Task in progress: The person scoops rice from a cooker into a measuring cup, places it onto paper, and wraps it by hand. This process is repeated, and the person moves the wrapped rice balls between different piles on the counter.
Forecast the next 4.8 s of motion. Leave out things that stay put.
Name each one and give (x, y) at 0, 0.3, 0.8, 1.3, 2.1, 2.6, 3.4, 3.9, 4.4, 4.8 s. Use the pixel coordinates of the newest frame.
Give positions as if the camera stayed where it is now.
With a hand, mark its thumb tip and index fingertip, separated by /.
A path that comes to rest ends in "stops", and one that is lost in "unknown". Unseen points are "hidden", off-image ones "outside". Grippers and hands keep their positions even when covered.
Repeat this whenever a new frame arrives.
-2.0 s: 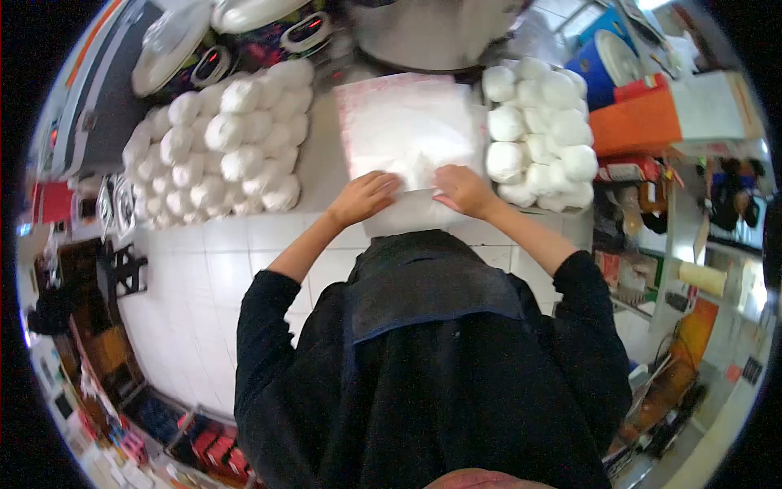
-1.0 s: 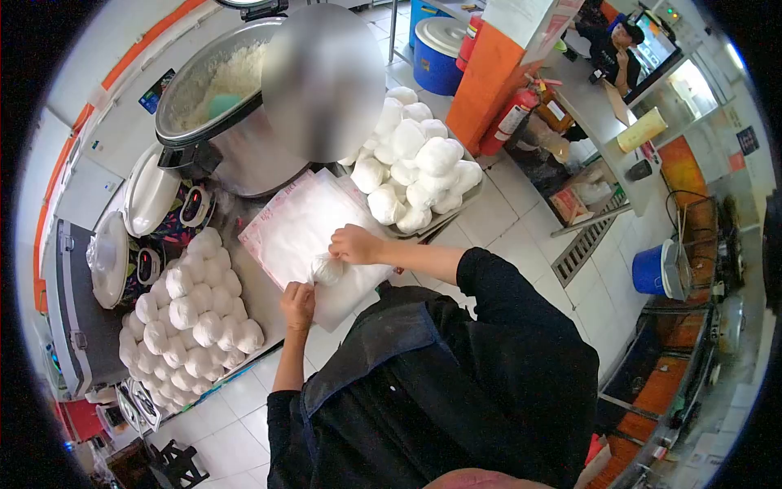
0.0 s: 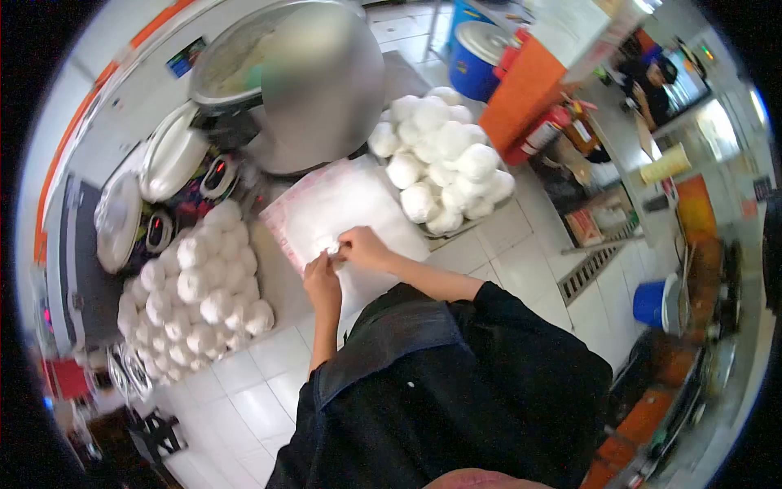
teal measuring scoop: (253, 76) (253, 76) (253, 76) (253, 76) (253, 76) (253, 76) (264, 77) (285, 40) (266, 35) (271, 63)
white rice paddle: hidden hidden hidden hidden hidden hidden (276, 91) (281, 86) (267, 113) (166, 37)
rice ball in white paper: (330, 249) (335, 238) (330, 210) (210, 309) (202, 322) stops
left hand: (329, 259)/(325, 248) (329, 250)/(309, 248) (317, 262)/(304, 249) (199, 321)/(182, 333) (191, 294)/(167, 305) (341, 261)/(318, 231) (223, 125)/(214, 100) (296, 93)/(272, 108) (274, 107)/(261, 116) (150, 60)/(156, 67)
right hand: (340, 248)/(343, 246) (330, 254)/(322, 242) (311, 214)/(311, 204) (192, 312)/(190, 301) (325, 247)/(312, 223) (368, 238)/(369, 210) (279, 71)/(279, 65) (295, 22)/(291, 10) (279, 13)/(271, 9) (282, 47)/(280, 47)

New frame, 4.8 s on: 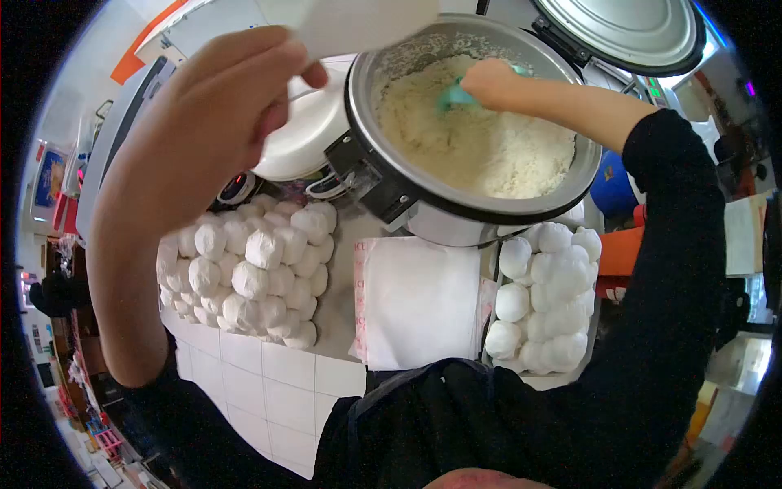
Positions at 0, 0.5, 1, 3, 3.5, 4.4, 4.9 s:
teal measuring scoop: (462, 93) (462, 163) (537, 72) hidden hidden hidden hidden
white rice paddle: (354, 22) (224, 166) (459, 89) hidden hidden hidden hidden
rice ball in white paper: hidden hidden (503, 56) hidden hidden (411, 308) (411, 308)
left hand: (297, 59)/(309, 71) (189, 245)/(230, 246) (408, 119)/(427, 150) unknown
right hand: (490, 93)/(487, 90) (501, 166)/(503, 161) (545, 93)/(544, 106) unknown

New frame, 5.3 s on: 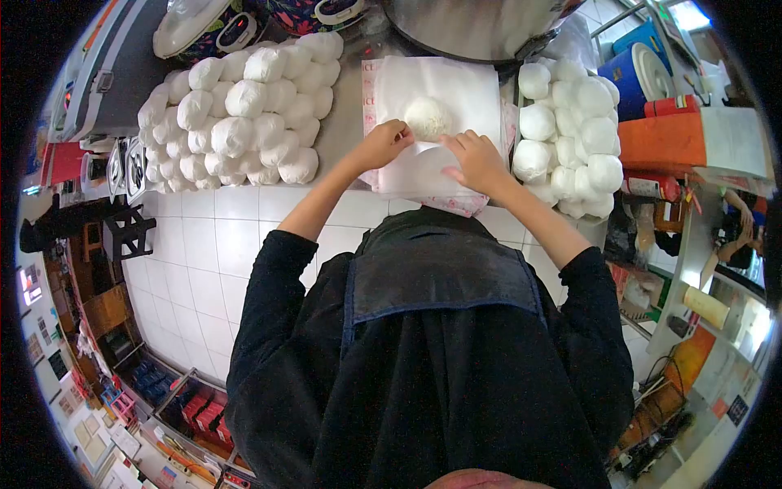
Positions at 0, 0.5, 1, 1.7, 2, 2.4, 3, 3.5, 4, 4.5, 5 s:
rice ball in white paper: (428, 119) (423, 143) (422, 136) (421, 136) (424, 136) (421, 141) (427, 140) (422, 149) (425, 141) (423, 118) (425, 113)
left hand: (411, 140)/(406, 135) (379, 175)/(394, 165) (436, 183)/(442, 148) (412, 155)/(435, 144) (409, 153)/(427, 144) (405, 141)/(419, 122) (400, 137)/(397, 113) (399, 147)/(397, 140) (412, 131)/(402, 134) (415, 125)/(411, 116) (411, 126)/(406, 110)
right hand: (450, 157)/(451, 145) (452, 173)/(451, 168) (443, 84)/(452, 78) (452, 95)/(453, 76) (455, 100)/(450, 87) (435, 159)/(432, 149) (455, 137)/(463, 124) (448, 154)/(449, 143) (439, 132)/(443, 132) (432, 123)/(430, 115) (419, 120)/(424, 92)

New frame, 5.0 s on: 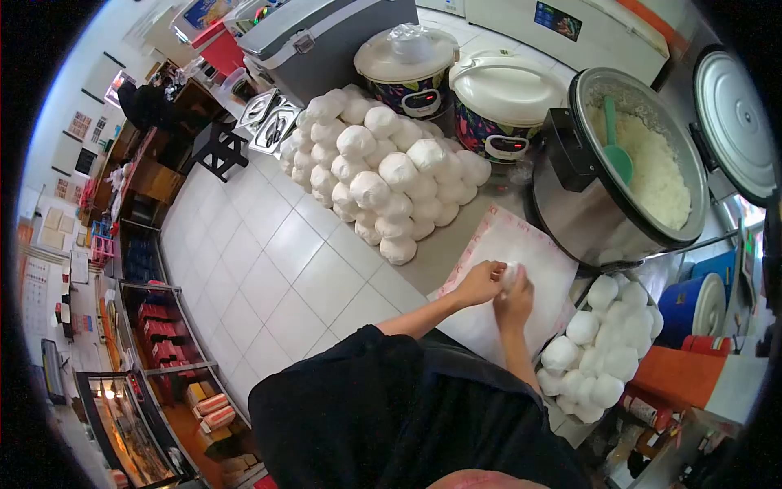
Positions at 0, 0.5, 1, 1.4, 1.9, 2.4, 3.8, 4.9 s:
teal measuring scoop: (616, 153) (616, 153) (619, 156) (621, 159) (656, 127) (610, 146) (695, 159) hidden
white rice paddle: hidden hidden hidden (639, 127) (616, 146) outside (683, 143) hidden
rice ball in white paper: (511, 276) (402, 142) (407, 145) stops
left hand: (495, 280)/(500, 265) (475, 295)/(485, 280) (469, 292)/(486, 281) (613, 146)/(619, 143) (599, 131)/(593, 124) (493, 34)/(489, 32) (664, 147)/(656, 162) unknown
right hand: (503, 280)/(521, 262) (411, 136)/(418, 132) (570, 103)/(569, 95) (620, 139)/(619, 137) (667, 133)/(664, 117) (627, 157)/(626, 155) (688, 170)/(687, 169) unknown

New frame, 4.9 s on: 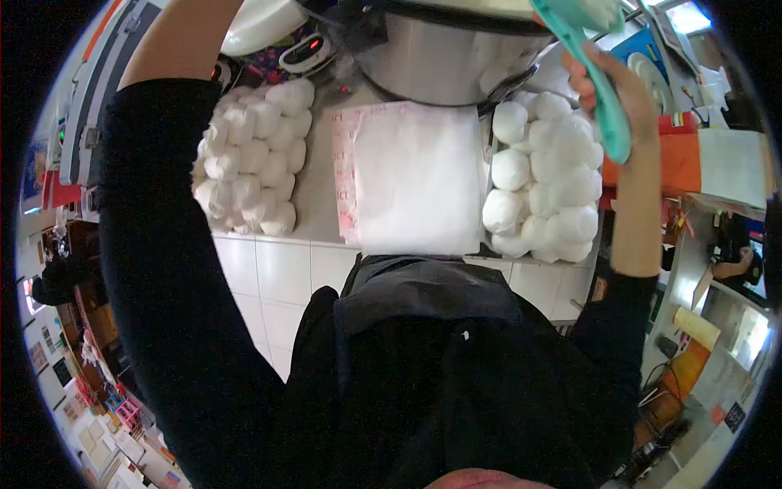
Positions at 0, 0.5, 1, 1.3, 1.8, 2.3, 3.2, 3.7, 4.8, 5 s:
rice ball in white paper: hidden hidden (406, 198) (406, 198) (402, 201) (396, 219) (398, 204) (402, 216) (403, 218) (396, 212)

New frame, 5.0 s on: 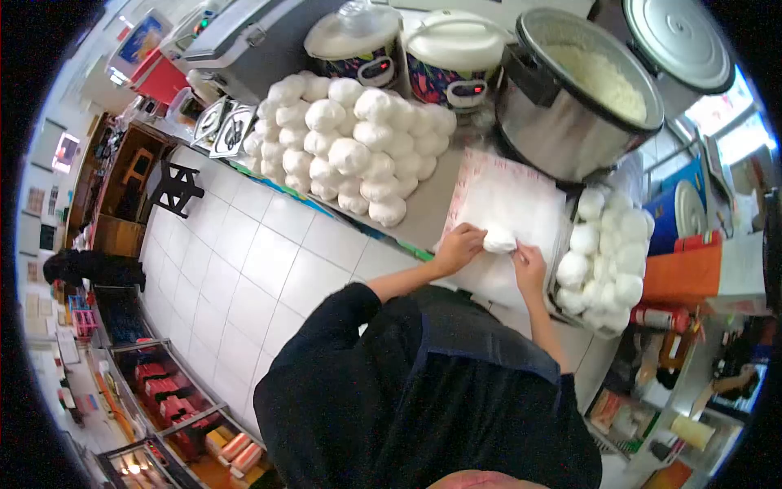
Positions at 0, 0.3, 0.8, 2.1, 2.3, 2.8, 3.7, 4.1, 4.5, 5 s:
teal measuring scoop: hidden hidden hidden (571, 72) (571, 72) (571, 78) (581, 61) (570, 91) (588, 92) (638, 47)
white rice paddle: hidden hidden hidden hidden hidden (601, 40) (569, 35) outside (477, 7) (602, 39)
rice ball in white paper: (499, 241) (508, 243) (507, 226) (351, 125) (354, 115) stops
left hand: (483, 246)/(483, 234) (493, 228)/(485, 226) (494, 232)/(488, 223) (498, 253)/(501, 230) (497, 241)/(501, 215) (576, 11)/(581, 6) (539, 21)/(534, 16) outside (456, 23)/(468, 35) (585, 39)/(587, 55)
right hand: (513, 250)/(518, 242) (512, 238)/(512, 241) (506, 229)/(505, 228) (348, 127)/(359, 114) (469, 46)/(470, 36) (540, 65)/(530, 43) (596, 70)/(596, 66) (593, 96)/(593, 96) (611, 98)/(617, 101) (633, 58)/(626, 68)

